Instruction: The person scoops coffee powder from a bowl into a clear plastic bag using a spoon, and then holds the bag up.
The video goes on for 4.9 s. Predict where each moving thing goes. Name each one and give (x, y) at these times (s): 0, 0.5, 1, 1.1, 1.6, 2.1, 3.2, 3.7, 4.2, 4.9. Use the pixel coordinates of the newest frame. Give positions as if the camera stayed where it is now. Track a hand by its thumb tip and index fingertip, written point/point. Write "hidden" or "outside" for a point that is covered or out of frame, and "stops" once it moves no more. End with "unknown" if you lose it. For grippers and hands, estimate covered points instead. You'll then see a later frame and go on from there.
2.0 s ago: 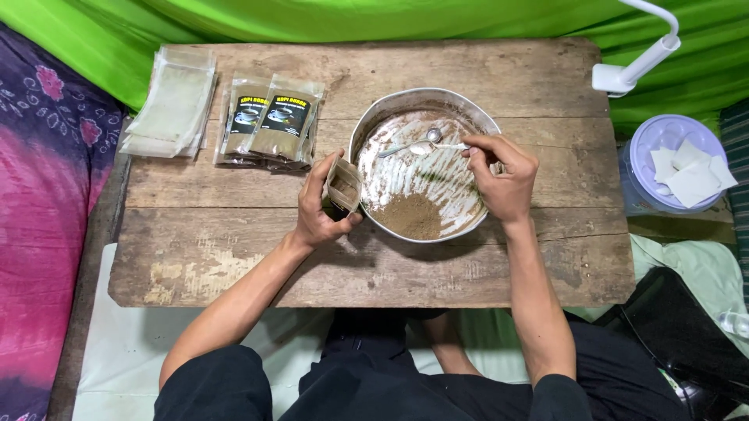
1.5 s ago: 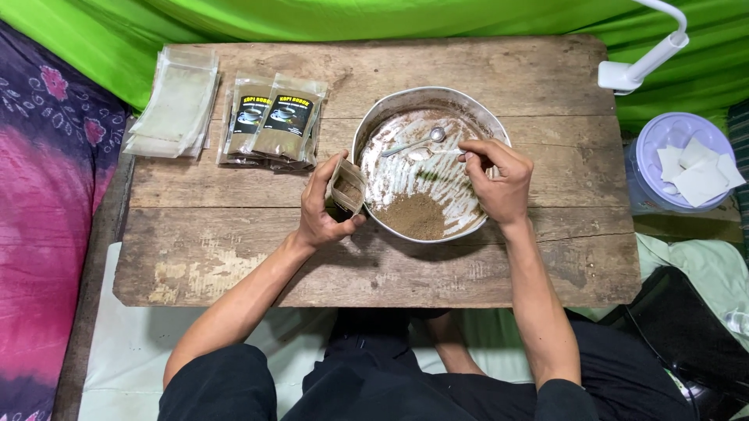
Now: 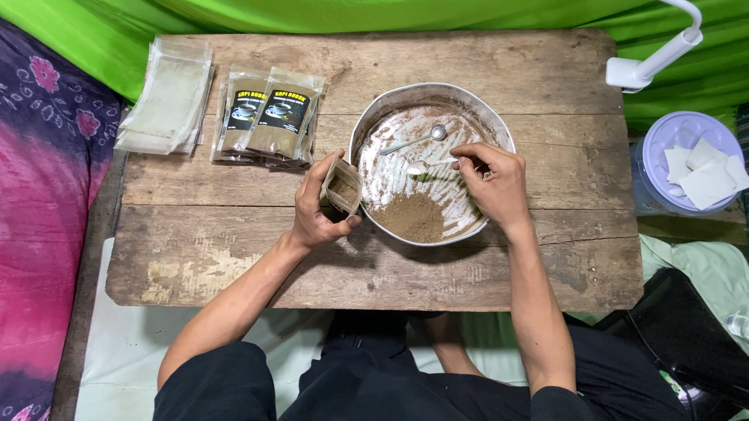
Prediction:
white plastic spoon: (438, 165) (438, 164) (439, 164) (439, 163) (438, 164) (439, 164) (439, 165) (440, 165) (435, 189) (437, 172)
right hand: (465, 159)/(452, 156) (464, 160)/(451, 158) (465, 159)/(451, 157) (465, 159)/(452, 157) (465, 161)/(452, 157) (466, 161)/(452, 158) (465, 161)/(453, 157) (466, 160)/(453, 156) (457, 178)/(447, 178) (466, 162)/(454, 156)

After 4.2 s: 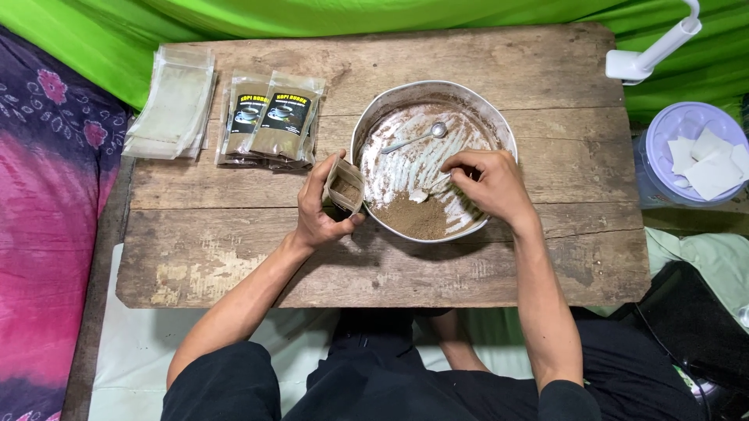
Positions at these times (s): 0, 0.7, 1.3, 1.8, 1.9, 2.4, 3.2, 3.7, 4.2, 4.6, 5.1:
white plastic spoon: (434, 186) (436, 169) (437, 166) (439, 164) (439, 164) (440, 162) (451, 139) (429, 149) (385, 169) (445, 178) (446, 191)
right hand: (457, 174)/(446, 174) (465, 158)/(453, 153) (466, 157)/(454, 151) (467, 155)/(456, 150) (466, 156)/(456, 148) (468, 153)/(459, 145) (487, 131)/(480, 124) (468, 141)/(463, 133) (422, 190)/(413, 176) (476, 176)/(463, 173) (473, 190)/(464, 187)

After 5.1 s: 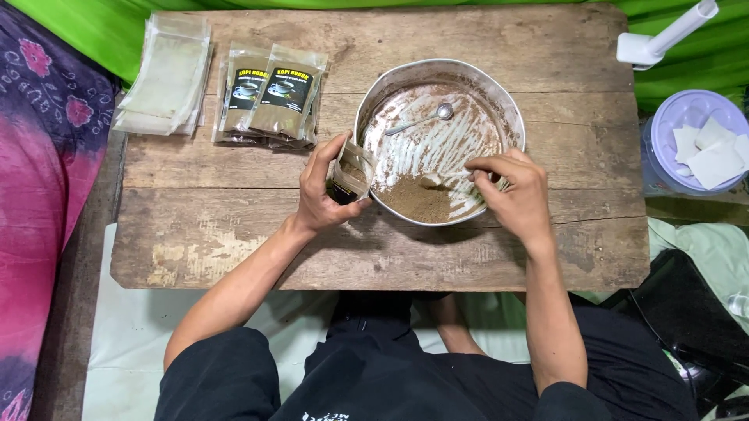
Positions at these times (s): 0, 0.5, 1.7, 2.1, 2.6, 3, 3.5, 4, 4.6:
white plastic spoon: (451, 174) (458, 147) (424, 124) (448, 108) (445, 125) stops
left hand: (376, 203)/(351, 134) (377, 204)/(351, 133) (374, 198)/(348, 131) (370, 199)/(340, 124) (370, 193)/(340, 123) (369, 198)/(339, 123) (368, 197)/(338, 124) (369, 198)/(340, 126) (367, 202)/(342, 132)
right hand: (479, 174)/(470, 171) (498, 144)/(493, 135) (463, 136)/(455, 129) (482, 111)/(475, 106) (476, 128)/(468, 123) (470, 133)/(460, 128) stops

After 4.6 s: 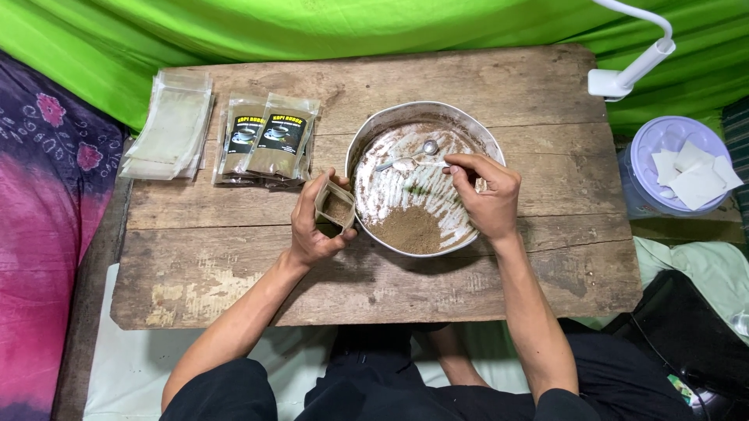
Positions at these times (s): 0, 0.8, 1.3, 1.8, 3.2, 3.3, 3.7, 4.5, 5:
white plastic spoon: (426, 164) (425, 165) (426, 166) (426, 166) (421, 201) (421, 199) (429, 177) (426, 165) (375, 193)
left hand: (360, 234)/(335, 171) (362, 235)/(337, 168) (362, 238)/(340, 166) (365, 236)/(341, 166) (366, 234)/(342, 168) (367, 235)/(342, 167) (371, 237)/(341, 166) (376, 234)/(348, 169) (378, 237)/(349, 168)
right hand: (454, 165)/(444, 163) (455, 166)/(445, 162) (454, 165)/(444, 162) (455, 167)/(445, 164) (441, 190)/(431, 188) (444, 185)/(433, 183) (456, 167)/(448, 159) (463, 156)/(458, 149) (407, 212)/(400, 202)

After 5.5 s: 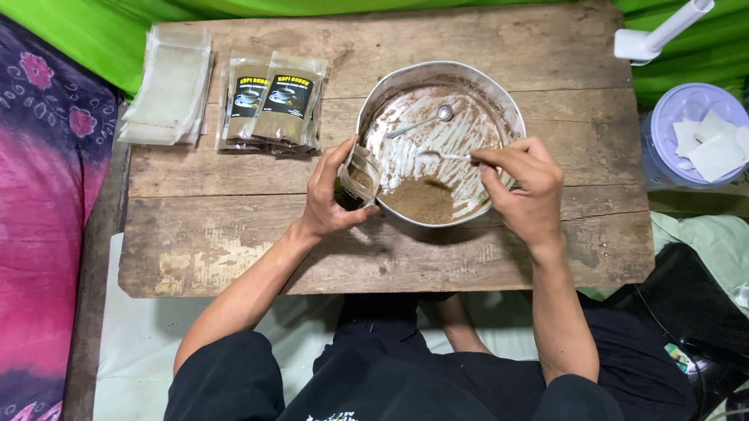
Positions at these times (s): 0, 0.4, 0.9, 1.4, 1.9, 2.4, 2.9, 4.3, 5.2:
white plastic spoon: (449, 156) (447, 185) (460, 161) (452, 145) (399, 165) (451, 158) (452, 178) (422, 150) (449, 180)
right hand: (485, 164)/(474, 157) (471, 183)/(462, 182) (493, 164)/(482, 154) (490, 144)/(487, 133) (433, 185)/(428, 173) (483, 164)/(471, 158) (477, 178)/(470, 176) (454, 192)/(453, 168) (479, 179)/(469, 176)

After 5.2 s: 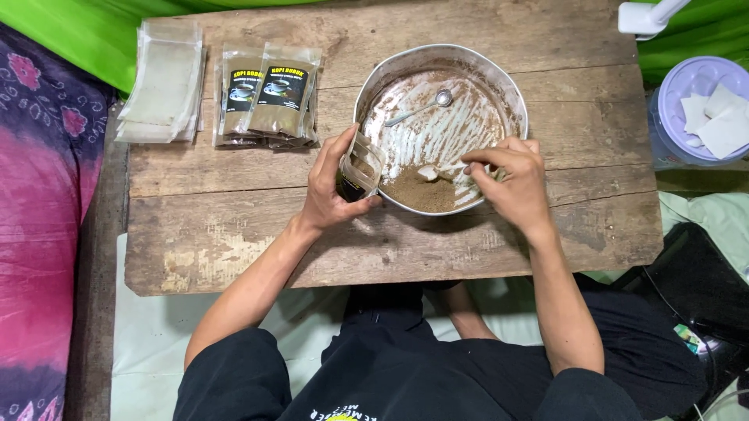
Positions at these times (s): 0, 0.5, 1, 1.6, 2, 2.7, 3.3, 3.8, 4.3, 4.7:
white plastic spoon: (447, 168) (461, 134) (411, 150) (445, 144) (443, 170) (439, 137) (440, 148) (445, 160) (449, 130) (447, 130)
right hand: (477, 167)/(467, 164) (502, 130)/(496, 119) (451, 158)/(443, 152) (478, 152)/(467, 146) (470, 168)/(462, 167) (485, 138)/(476, 129) (473, 153)/(462, 147) (474, 160)/(468, 158) (490, 128)/(481, 119) (487, 153)/(483, 138)

